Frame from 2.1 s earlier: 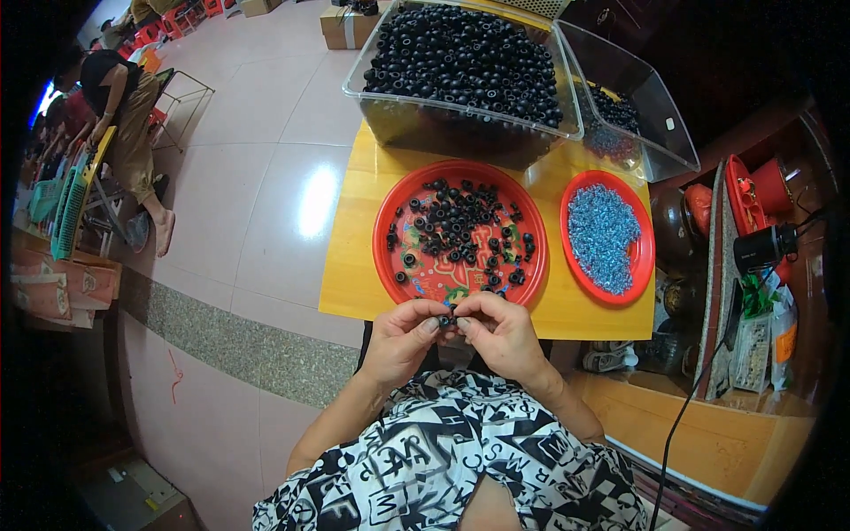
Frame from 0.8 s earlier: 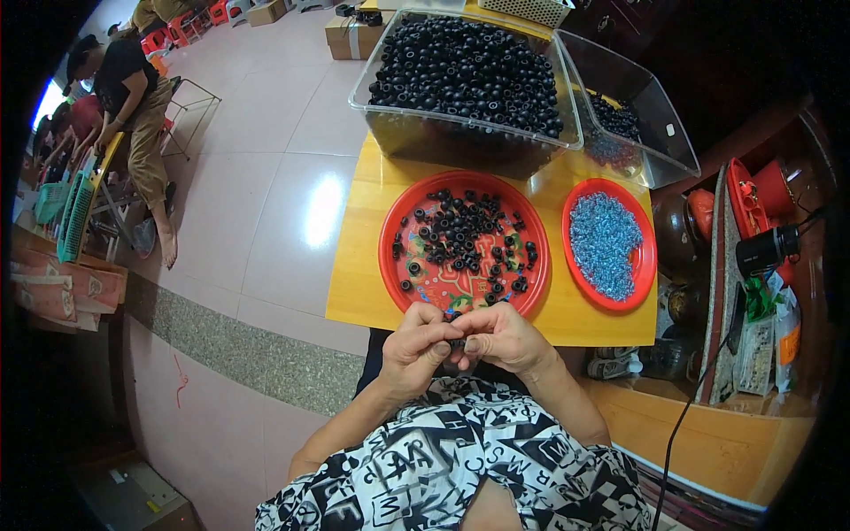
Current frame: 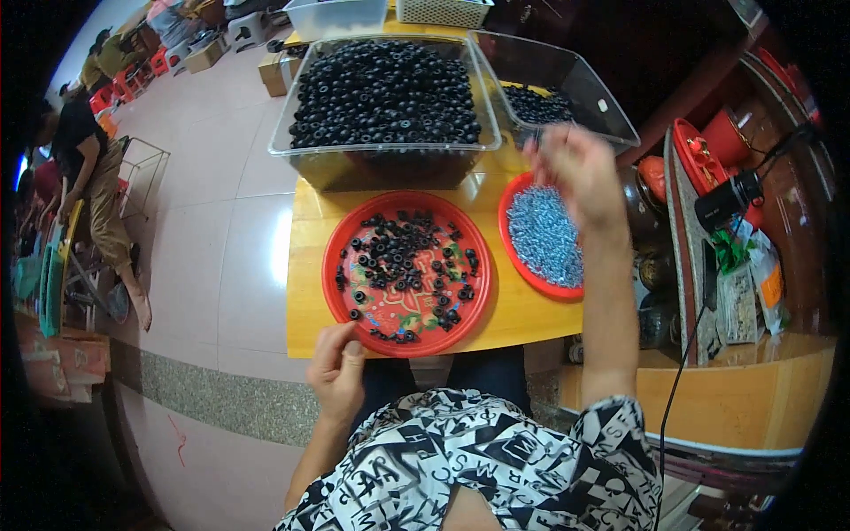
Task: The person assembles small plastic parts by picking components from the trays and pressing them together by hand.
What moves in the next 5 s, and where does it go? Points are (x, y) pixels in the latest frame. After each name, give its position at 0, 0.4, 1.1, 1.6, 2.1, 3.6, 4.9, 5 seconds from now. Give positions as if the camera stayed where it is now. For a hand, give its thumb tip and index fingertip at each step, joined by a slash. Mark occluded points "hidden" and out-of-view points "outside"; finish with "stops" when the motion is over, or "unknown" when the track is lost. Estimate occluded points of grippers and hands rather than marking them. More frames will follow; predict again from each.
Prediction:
black plastic bead: (360, 296) (360, 296) (361, 296) (374, 313) (390, 332) (401, 356) (385, 343) (387, 346)
small blue metal spring: hidden hidden hidden (491, 306) (441, 329) (403, 356) hidden hidden
left hand: (361, 343)/(358, 325) (339, 345)/(336, 333) (362, 313)/(357, 298) (362, 304)/(363, 288) (379, 336)/(386, 317) (406, 367)/(399, 350) (381, 351)/(381, 334) (381, 353)/(382, 336)
right hand: (536, 154)/(528, 153) (597, 197)/(599, 192) (590, 248)/(588, 242) (501, 308)/(496, 300) (447, 336)/(445, 326) (418, 360)/(408, 349) (431, 281)/(428, 276) (427, 305)/(421, 296)

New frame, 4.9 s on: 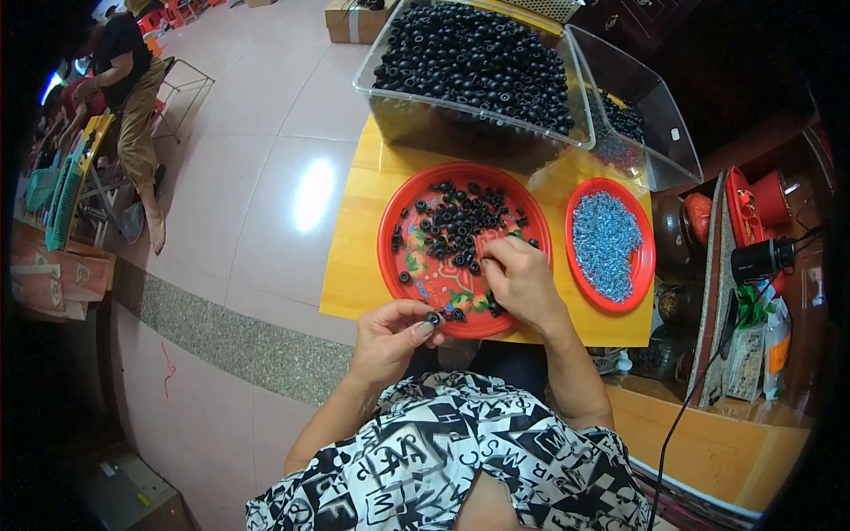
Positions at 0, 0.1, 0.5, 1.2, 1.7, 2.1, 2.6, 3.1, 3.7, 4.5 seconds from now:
black plastic bead: (433, 319) (434, 323) (446, 331) (447, 335) (450, 342) (458, 352) (524, 284) hidden hidden hidden
small black plastic cap: hidden (475, 286) (461, 333) (454, 335) (456, 341) hidden hidden hidden hidden hidden
left hand: (427, 326)/(430, 308) (428, 329)/(431, 311) (437, 335)/(445, 317) (443, 339)/(447, 325) (447, 346)/(452, 335) (457, 357)/(462, 344) (434, 337)/(430, 307) (400, 316)/(397, 301) (437, 283)/(447, 266) (467, 285)/(477, 269)
right hand: (490, 263)/(488, 258) (483, 288)/(478, 277) (469, 337)/(463, 326) (466, 338)/(464, 331) (462, 345)/(461, 334) (466, 356)/(446, 345) (533, 286)/(524, 274) (651, 214)/(650, 212) (629, 271)/(631, 267) (639, 263)/(640, 255)

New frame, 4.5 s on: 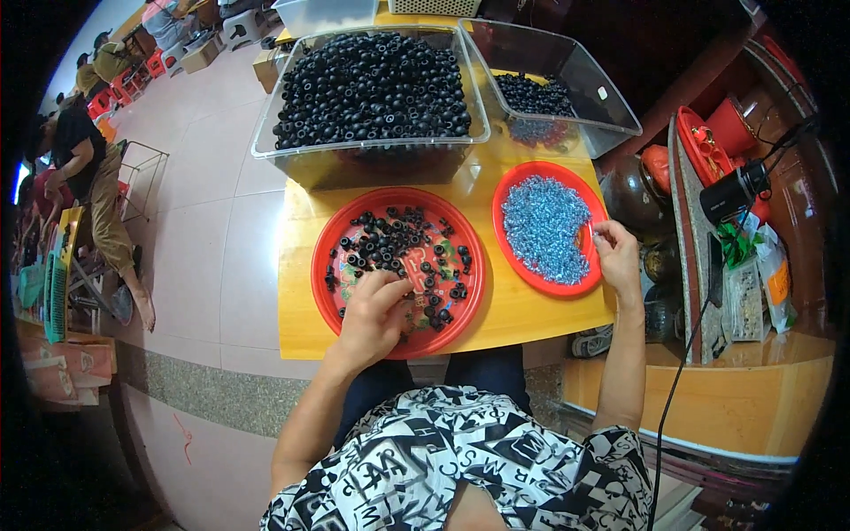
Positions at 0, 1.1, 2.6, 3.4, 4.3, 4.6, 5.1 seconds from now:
black plastic bead: hidden (368, 328) (369, 344) (371, 343) (376, 348) stops
left hand: (407, 305)/(411, 289) (358, 330)/(368, 315) (358, 346)/(366, 333) (362, 345)/(368, 332) (366, 347)/(376, 335) stops
right hand: (596, 238)/(595, 229) (610, 237)/(608, 224) (614, 245)/(612, 232) (590, 239)/(584, 235) (596, 225)/(590, 223) (596, 223)/(592, 222) (586, 231)/(583, 236)

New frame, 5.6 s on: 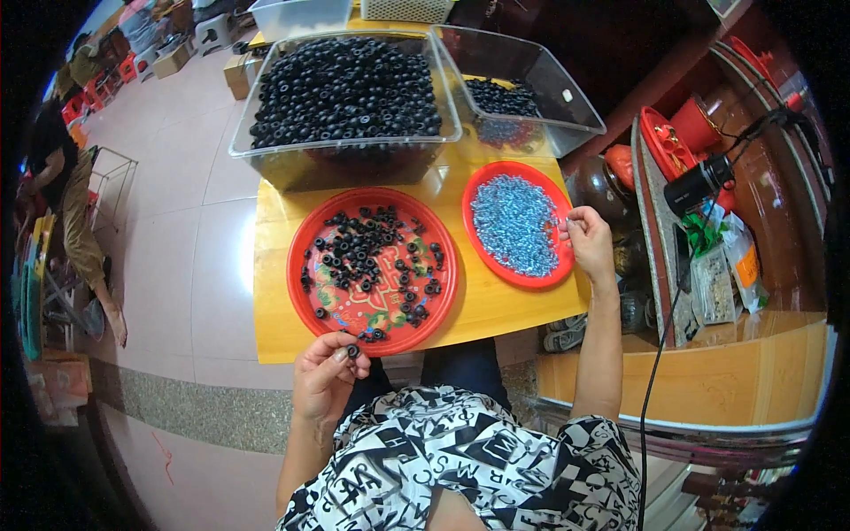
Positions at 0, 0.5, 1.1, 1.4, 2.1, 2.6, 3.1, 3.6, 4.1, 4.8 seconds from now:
pinch of blue metal springs: hidden hidden hidden hidden hidden hidden (547, 223) (453, 246) (394, 285) (394, 285)
left hand: (342, 352)/(351, 340) (344, 348)/(353, 338) (426, 290)/(434, 274) (393, 305)/(404, 289) (396, 301)/(405, 287) (389, 299)/(402, 275) (399, 302)/(406, 287) (393, 326)/(397, 314) (380, 322)/(377, 308) (346, 341)/(343, 329)
right hand: (565, 224)/(564, 217) (552, 250)/(549, 229) (546, 248)/(531, 221) (533, 235)/(533, 211) (531, 226)/(537, 219) (529, 241)/(530, 212) (557, 226)/(548, 215) (466, 245)/(451, 225) (451, 246)/(443, 232) (405, 259)/(403, 257)

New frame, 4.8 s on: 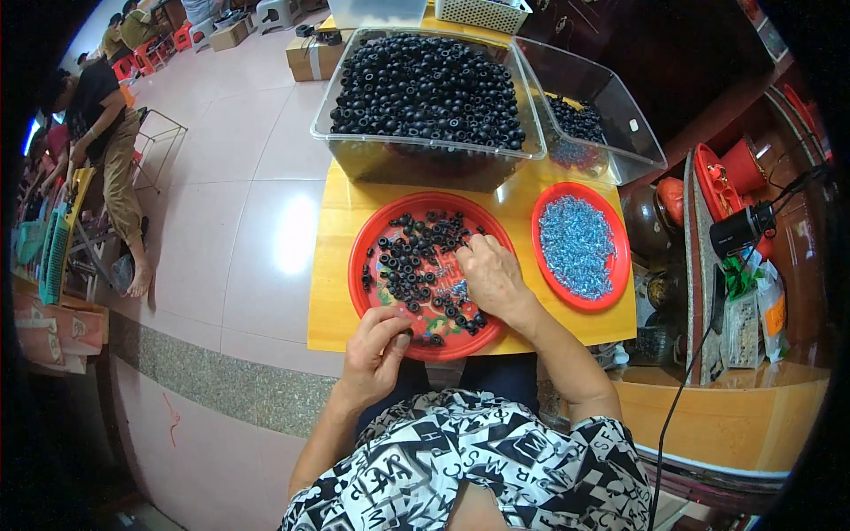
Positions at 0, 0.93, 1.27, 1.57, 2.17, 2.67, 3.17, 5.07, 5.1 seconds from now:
black plastic bead: hidden (400, 344) (398, 362) (396, 365) (392, 370) (389, 359) (402, 352) (437, 366) (435, 365)
left hand: (408, 338)/(407, 326) (389, 347)/(399, 332) (390, 366)/(399, 350) (401, 389)/(407, 375) (385, 374)/(392, 362) (381, 363)/(386, 349) (391, 355)/(398, 341) (438, 372)/(439, 358) (435, 370)/(437, 355)
right hand: (471, 264)/(470, 262) (419, 360)/(414, 348) (409, 365)/(412, 358) (411, 391)/(414, 373) (431, 299)/(427, 289) (420, 296)/(421, 293) (447, 323)/(441, 316) (440, 367)/(430, 360) (439, 365)/(430, 358)

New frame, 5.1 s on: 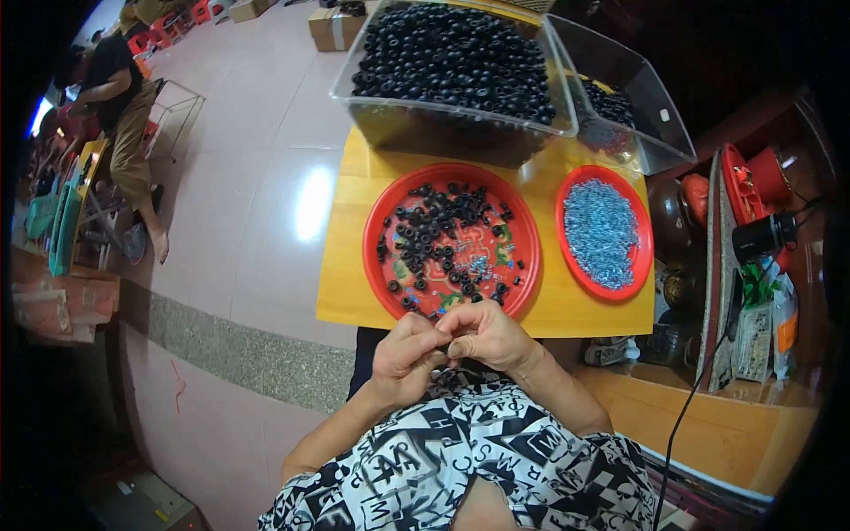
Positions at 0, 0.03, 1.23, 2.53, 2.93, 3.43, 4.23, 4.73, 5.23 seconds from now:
black plastic bead: hidden hidden hidden (417, 245) (410, 293) (406, 307) (424, 338) (409, 330) (399, 326)
small blue metal spring: hidden hidden hidden (479, 259) (446, 294) (426, 317) (430, 337) hidden hidden
left hand: (445, 354)/(448, 339) (443, 352)/(446, 336) (425, 264)/(434, 249) (423, 256)/(420, 244) (397, 299)/(411, 275) (390, 302)/(414, 298) (415, 340)/(426, 324) (398, 334)/(407, 317) (389, 329)/(398, 313)
right hand: (448, 349)/(438, 341) (448, 347)/(438, 339) (502, 256)/(504, 245) (484, 263)/(481, 258) (454, 299)/(452, 292) (435, 324)/(433, 316) (437, 343)/(442, 341) (448, 263)/(445, 256) (441, 258)/(433, 250)

